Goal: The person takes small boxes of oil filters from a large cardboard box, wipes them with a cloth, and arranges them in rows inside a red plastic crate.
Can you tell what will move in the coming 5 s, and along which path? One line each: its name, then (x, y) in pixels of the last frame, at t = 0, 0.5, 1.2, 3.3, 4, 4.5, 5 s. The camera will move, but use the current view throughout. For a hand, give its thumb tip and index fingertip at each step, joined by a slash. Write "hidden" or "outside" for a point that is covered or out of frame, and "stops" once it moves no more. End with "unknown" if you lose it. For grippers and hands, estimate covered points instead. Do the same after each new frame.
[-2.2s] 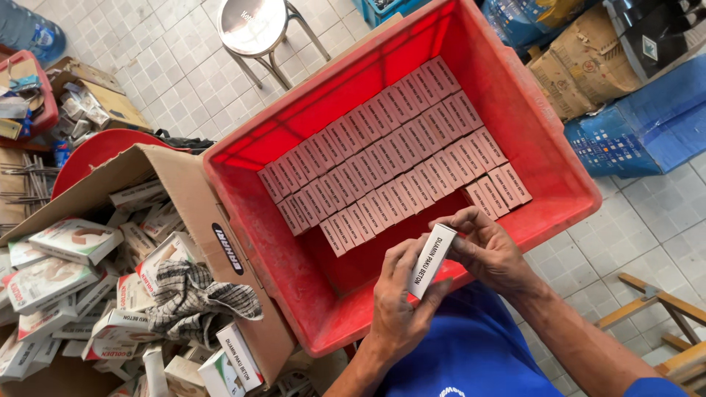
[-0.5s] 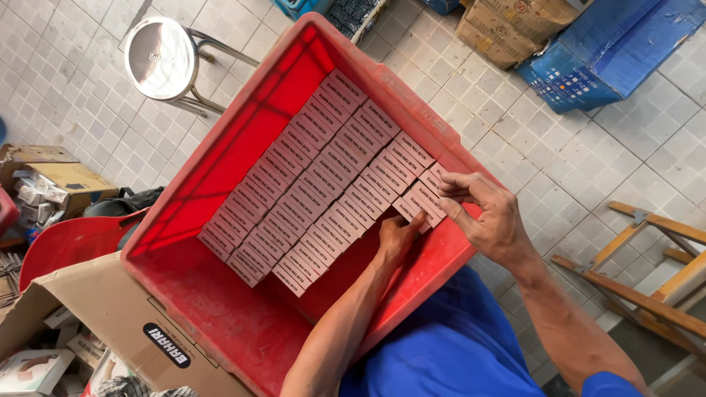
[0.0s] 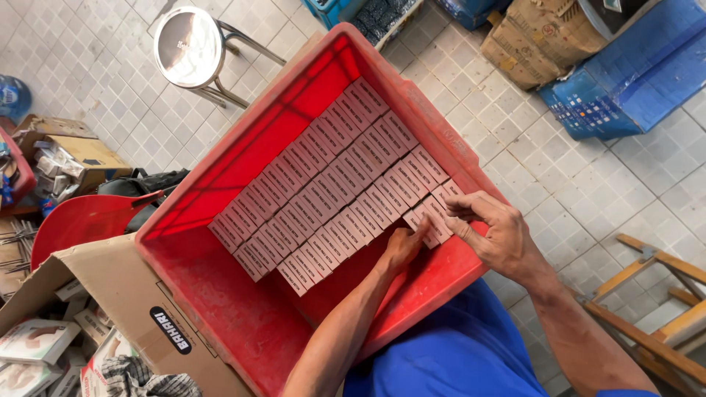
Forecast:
checkered cloth: (143, 380) (143, 380) (143, 380) (143, 380) (143, 387) outside outside
small white printed box: hidden hidden hidden outside outside outside (402, 396)
left hand: (434, 229)/(425, 251) (376, 222)/(361, 223) (353, 196)/(310, 178) outside outside outside outside/(385, 363)
right hand: (446, 223)/(447, 209) (350, 217)/(334, 191) (333, 182)/(324, 141) outside (161, 395)/(125, 381) outside outside

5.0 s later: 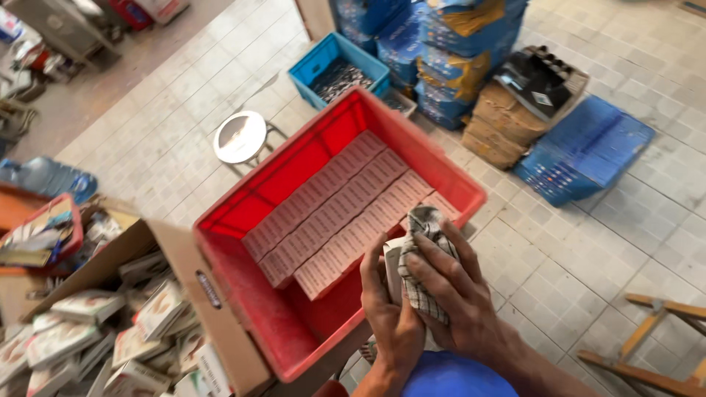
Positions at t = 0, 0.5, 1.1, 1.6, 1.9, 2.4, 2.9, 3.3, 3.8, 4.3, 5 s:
checkered cloth: (426, 260) (504, 288) (502, 343) (471, 302) (477, 300) (399, 297) (380, 150) (380, 162) stops
small white printed box: (395, 268) (487, 275) (471, 294) (448, 286) (454, 316) (347, 309) (288, 282) (316, 260) (297, 295) (304, 297) (304, 297)
left hand: (401, 276)/(382, 246) (469, 275)/(497, 255) (446, 274)/(474, 278) (441, 271)/(466, 277) (476, 333)/(436, 249) (355, 316)/(342, 245) (265, 276)/(277, 270) (304, 252)/(308, 249) (307, 289)/(290, 308) (309, 289)/(301, 288) (298, 290)/(288, 284)
right hand: (424, 312)/(416, 272) (522, 335)/(512, 294) (537, 389)/(512, 364) (510, 371)/(485, 342) (516, 327)/(485, 294) (397, 300)/(371, 280) (352, 173)/(353, 137) (331, 293)/(295, 241) (328, 280)/(299, 248) (356, 222)/(339, 201) (214, 310)/(192, 293)

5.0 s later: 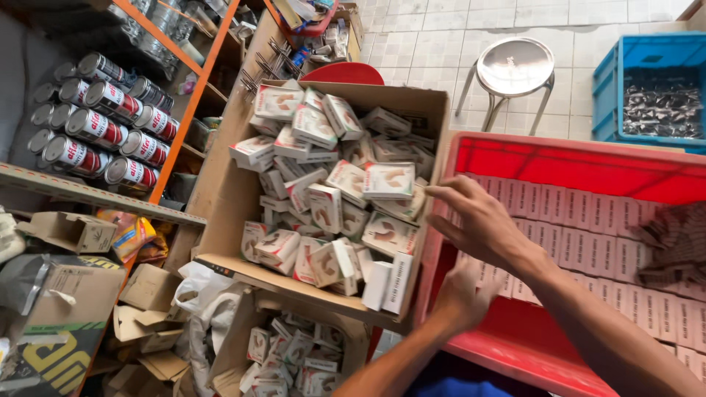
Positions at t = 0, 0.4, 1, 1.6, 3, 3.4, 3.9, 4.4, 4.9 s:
checkered cloth: (675, 243) (675, 243) (675, 243) (674, 236) (590, 341) (579, 362) outside outside outside
small white printed box: (325, 207) (325, 207) (342, 201) (523, 293) (605, 324) (606, 319) (670, 379) outside outside
left hand: (495, 282)/(482, 259) (319, 300)/(328, 331) (296, 273)/(296, 264) (493, 263)/(529, 262) (609, 310)/(618, 312) (595, 325)/(625, 347) (660, 381)/(681, 358) outside outside
right hand: (431, 225)/(428, 193) (366, 215)/(354, 172) (333, 223)/(342, 208) (672, 245)/(688, 215) (599, 375)/(629, 346) outside/(610, 371) outside outside outside

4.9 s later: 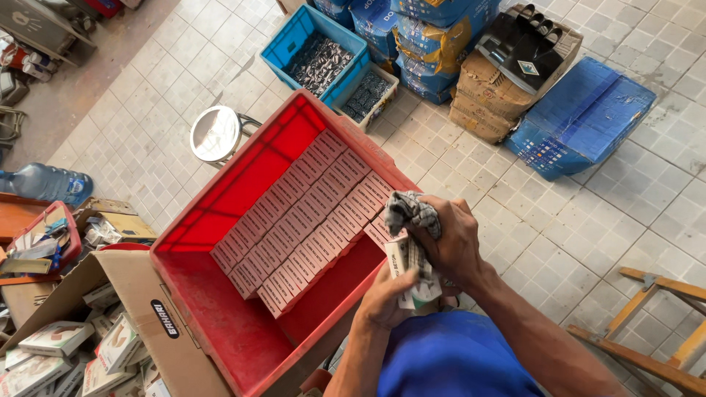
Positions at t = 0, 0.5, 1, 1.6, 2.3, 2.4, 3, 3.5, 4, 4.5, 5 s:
checkered cloth: (415, 221) (430, 250) (424, 243) (406, 252) (345, 183) stops
small white printed box: (410, 270) (398, 272) (399, 289) (362, 267) (265, 296) (267, 299) (270, 304) (282, 301) (281, 304) (284, 302) (261, 308)
left hand: (413, 276)/(426, 272) (407, 279)/(409, 232) (412, 319)/(390, 233) (330, 244)/(364, 236) (222, 297)/(249, 270) (222, 296)/(250, 271) (271, 298)/(260, 308) (272, 300)/(272, 303) (266, 301)/(268, 297) (267, 305)/(283, 307) (264, 305)/(269, 313)
right hand: (413, 238)/(419, 216) (441, 261)/(429, 237) (435, 285)/(415, 264) (392, 305)/(384, 283) (303, 274)/(283, 217) (279, 336)/(234, 278) (277, 331)/(274, 319) (308, 317)/(316, 308) (318, 322)/(324, 309) (325, 322)/(327, 309) (222, 307)/(218, 302)

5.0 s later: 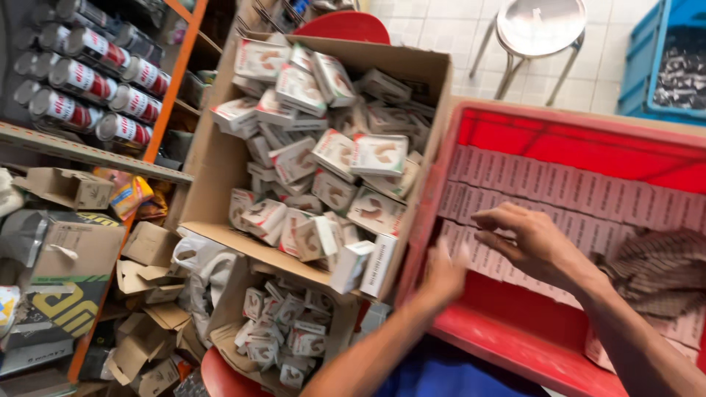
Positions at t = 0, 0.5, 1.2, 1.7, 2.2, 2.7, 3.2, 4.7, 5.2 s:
checkered cloth: (660, 273) hidden hidden (666, 281) (625, 300) outside outside outside outside
small white printed box: hidden hidden (254, 171) (473, 271) (605, 271) outside outside outside outside
left hand: (464, 255)/(446, 254) (283, 273)/(298, 306) (260, 242)/(267, 233) (464, 257)/(480, 228) (588, 260)/(632, 256) (698, 355)/outside outside outside outside
right hand: (478, 246)/(472, 231) (301, 165)/(284, 155) (274, 193)/(272, 170) (594, 236)/(637, 216) (623, 374)/(612, 334) outside outside outside outside

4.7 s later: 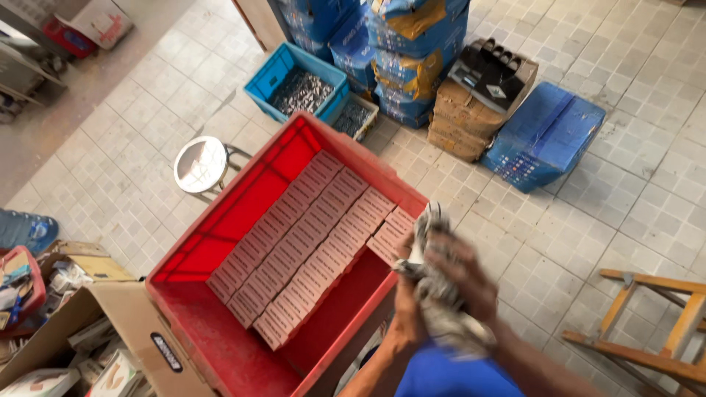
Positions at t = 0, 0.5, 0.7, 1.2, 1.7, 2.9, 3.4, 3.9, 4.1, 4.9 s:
checkered cloth: (441, 281) (439, 274) (466, 303) (462, 277) (429, 279) (341, 185) (330, 188) stops
small white printed box: (417, 245) (423, 243) (419, 263) (445, 288) (410, 247) (296, 296) (274, 325) (270, 333) (270, 337) (265, 342)
left hand: (407, 233)/(423, 225) (406, 251)/(424, 236) (393, 251)/(404, 235) (434, 269)/(435, 247) (391, 255)/(407, 259) (313, 312)/(284, 274) (306, 326)/(264, 337) (308, 322)/(300, 348) (297, 333)/(298, 339) (264, 343)/(293, 351)
right hand: (433, 296)/(430, 263) (454, 280)/(446, 252) (465, 309)/(461, 289) (470, 304)/(460, 281) (425, 317)/(409, 291) (324, 185)/(333, 159) (282, 327)/(264, 315) (270, 334)/(265, 319) (268, 339)/(260, 326) (269, 339)/(249, 329)

